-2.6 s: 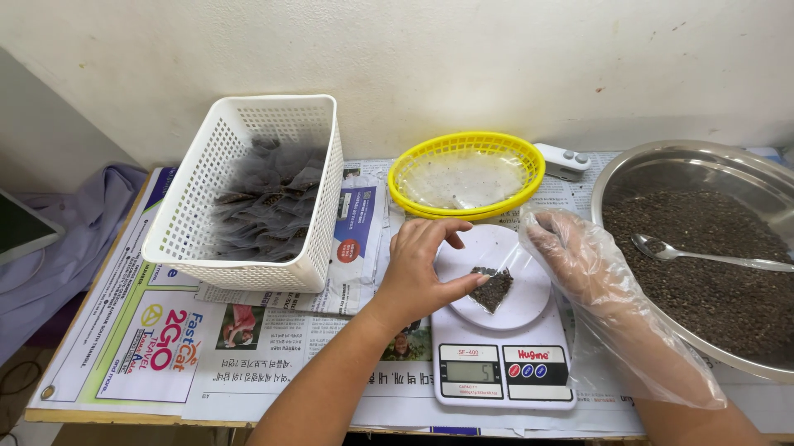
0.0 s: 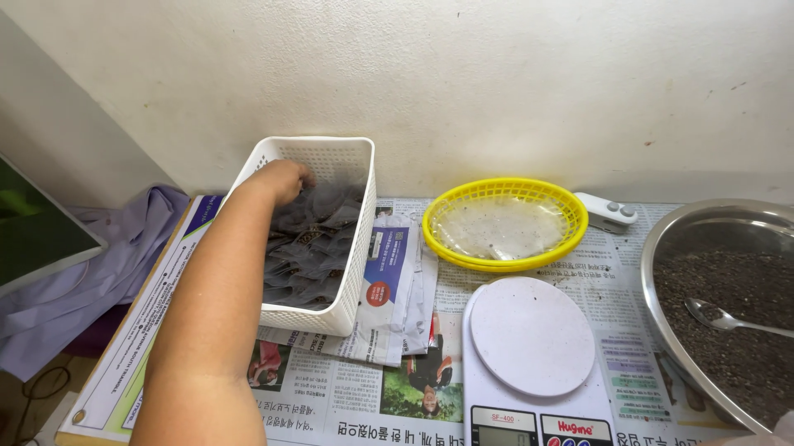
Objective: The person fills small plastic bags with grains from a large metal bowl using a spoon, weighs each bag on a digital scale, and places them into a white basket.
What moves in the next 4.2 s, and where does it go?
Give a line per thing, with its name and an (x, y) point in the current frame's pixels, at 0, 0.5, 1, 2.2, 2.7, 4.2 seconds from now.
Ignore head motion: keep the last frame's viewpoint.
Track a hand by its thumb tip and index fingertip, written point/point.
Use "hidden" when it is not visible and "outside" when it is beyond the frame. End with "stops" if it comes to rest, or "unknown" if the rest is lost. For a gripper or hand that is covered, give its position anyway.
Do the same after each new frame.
metal spoon: (744, 323) (744, 323) (744, 323) (744, 323) hidden (716, 293)
small clear plastic bag: hidden hidden hidden (600, 243) (684, 295) (632, 264)
left hand: (297, 182)/(309, 187) (281, 169)/(293, 156) (425, 171)/(438, 168) (581, 252)/(594, 199) (681, 290)/(657, 262) (612, 260)/(578, 241)

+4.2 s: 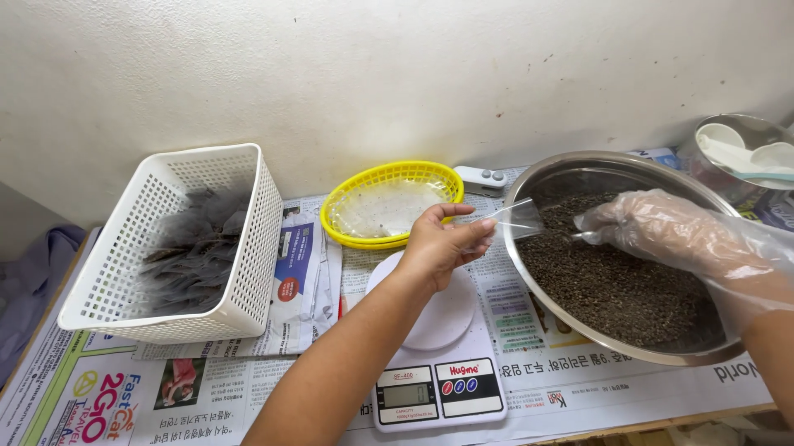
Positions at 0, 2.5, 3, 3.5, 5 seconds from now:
metal spoon: (588, 235) (645, 204) (629, 238) hidden (595, 254)
small clear plastic bag: (511, 222) (579, 244) (540, 246) (443, 263) (429, 293)
left hand: (492, 221)/(469, 210) (585, 258)/(589, 247) (529, 273)/(544, 251) (428, 268)/(438, 249) (371, 282)/(376, 270)
right hand: (596, 236)/(581, 222) (697, 195)/(666, 184) (654, 235)/(639, 231) (495, 262)/(485, 220) (448, 253)/(457, 234)

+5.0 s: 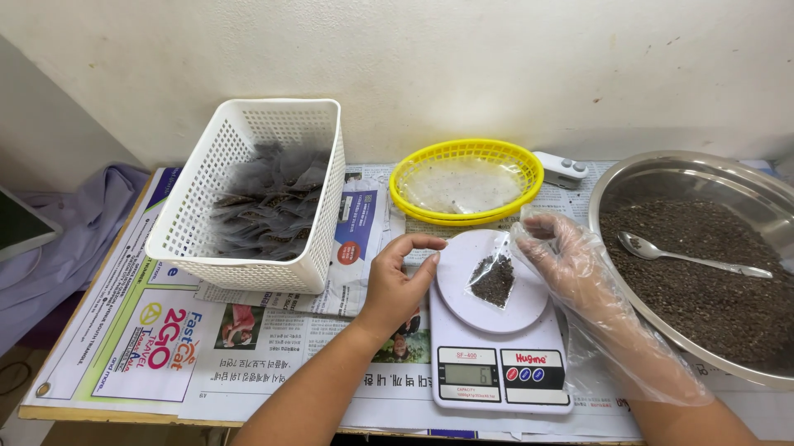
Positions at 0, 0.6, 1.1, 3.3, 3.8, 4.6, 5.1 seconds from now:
left hand: (435, 256)/(443, 245) (455, 274)/(455, 254) (483, 298)/(467, 252) (292, 146)/(301, 149) (292, 154)/(308, 148) (358, 139)/(385, 119) (438, 174)/(444, 175)
right hand: (518, 237)/(527, 219) (530, 225)/(519, 223) (527, 224)/(517, 228) unknown

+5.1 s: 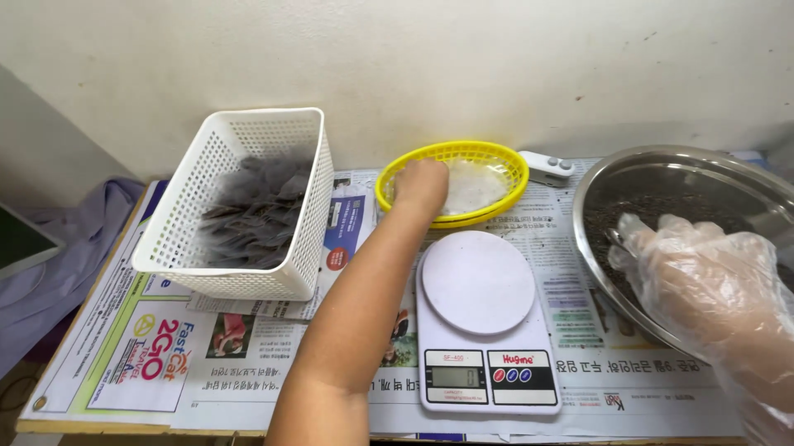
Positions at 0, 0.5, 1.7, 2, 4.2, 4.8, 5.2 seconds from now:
metal spoon: (654, 252) (654, 252) (654, 252) (654, 252) (673, 227) (675, 213) (677, 204)
small clear plastic bag: hidden (432, 186) (551, 244) (524, 237) (610, 243) (566, 263) (496, 254)
left hand: (429, 179)/(435, 179) (433, 183)/(427, 180) (549, 246)/(540, 231) (509, 227)/(485, 219) (589, 235)/(562, 230) (562, 288)/(588, 256) (494, 276)/(507, 247)
right hand: (606, 267)/(604, 236) (617, 270)/(623, 239) (579, 205)/(616, 272) (644, 214)/(647, 224) (712, 226)/(690, 210) (735, 158)/(753, 187) (731, 185)/(724, 203)

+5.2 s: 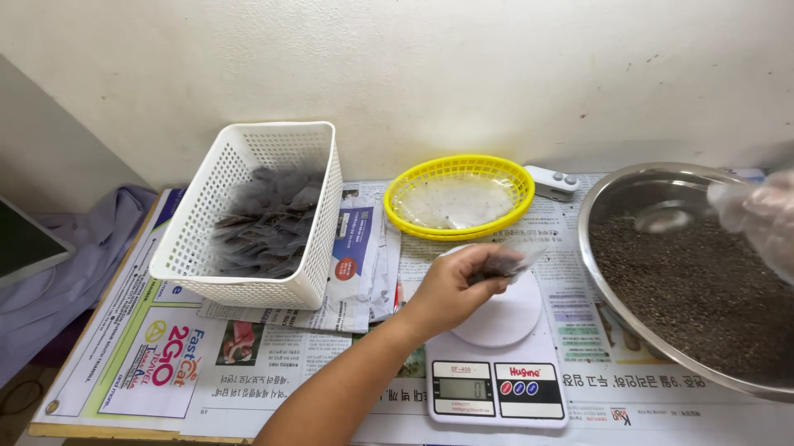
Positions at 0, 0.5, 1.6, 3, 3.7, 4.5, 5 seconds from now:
metal spoon: (686, 218) hidden (663, 257) stops
small clear plastic bag: (506, 264) (469, 273) (486, 292) (491, 304) (296, 132) (293, 152) (308, 148)
left hand: (505, 286)/(519, 258) (475, 286)/(484, 257) (435, 244)/(439, 233) (500, 318)/(476, 248) (280, 131)/(280, 125) (268, 156)/(291, 150) (274, 152)/(289, 153)
right hand: (739, 200)/(733, 217) (613, 228)/(610, 210) (515, 261)/(520, 236) (498, 276)/(504, 278) (528, 253)/(521, 236) (516, 263)/(510, 245) (514, 268)/(508, 252)

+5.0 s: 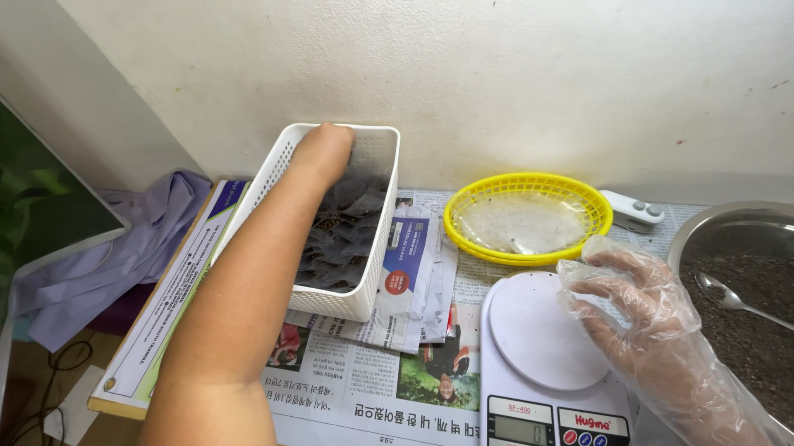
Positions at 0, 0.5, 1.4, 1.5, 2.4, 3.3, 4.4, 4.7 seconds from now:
small clear plastic bag: (361, 151) (378, 150) (358, 158) (356, 158) hidden hidden hidden hidden
left hand: (327, 152)/(342, 154) (359, 143)/(384, 142) (337, 160)/(363, 162) (334, 158)/(358, 159) (345, 170)/(355, 170) (383, 198)/(428, 165) (484, 217)/(474, 212) (485, 204)/(479, 201)
right hand: (581, 306)/(576, 288) (580, 304)/(573, 284) (572, 308)/(568, 290) (571, 309)/(568, 293) (583, 286)/(579, 265) (514, 207)/(514, 207) (556, 191)/(525, 174) (530, 206)/(510, 178)

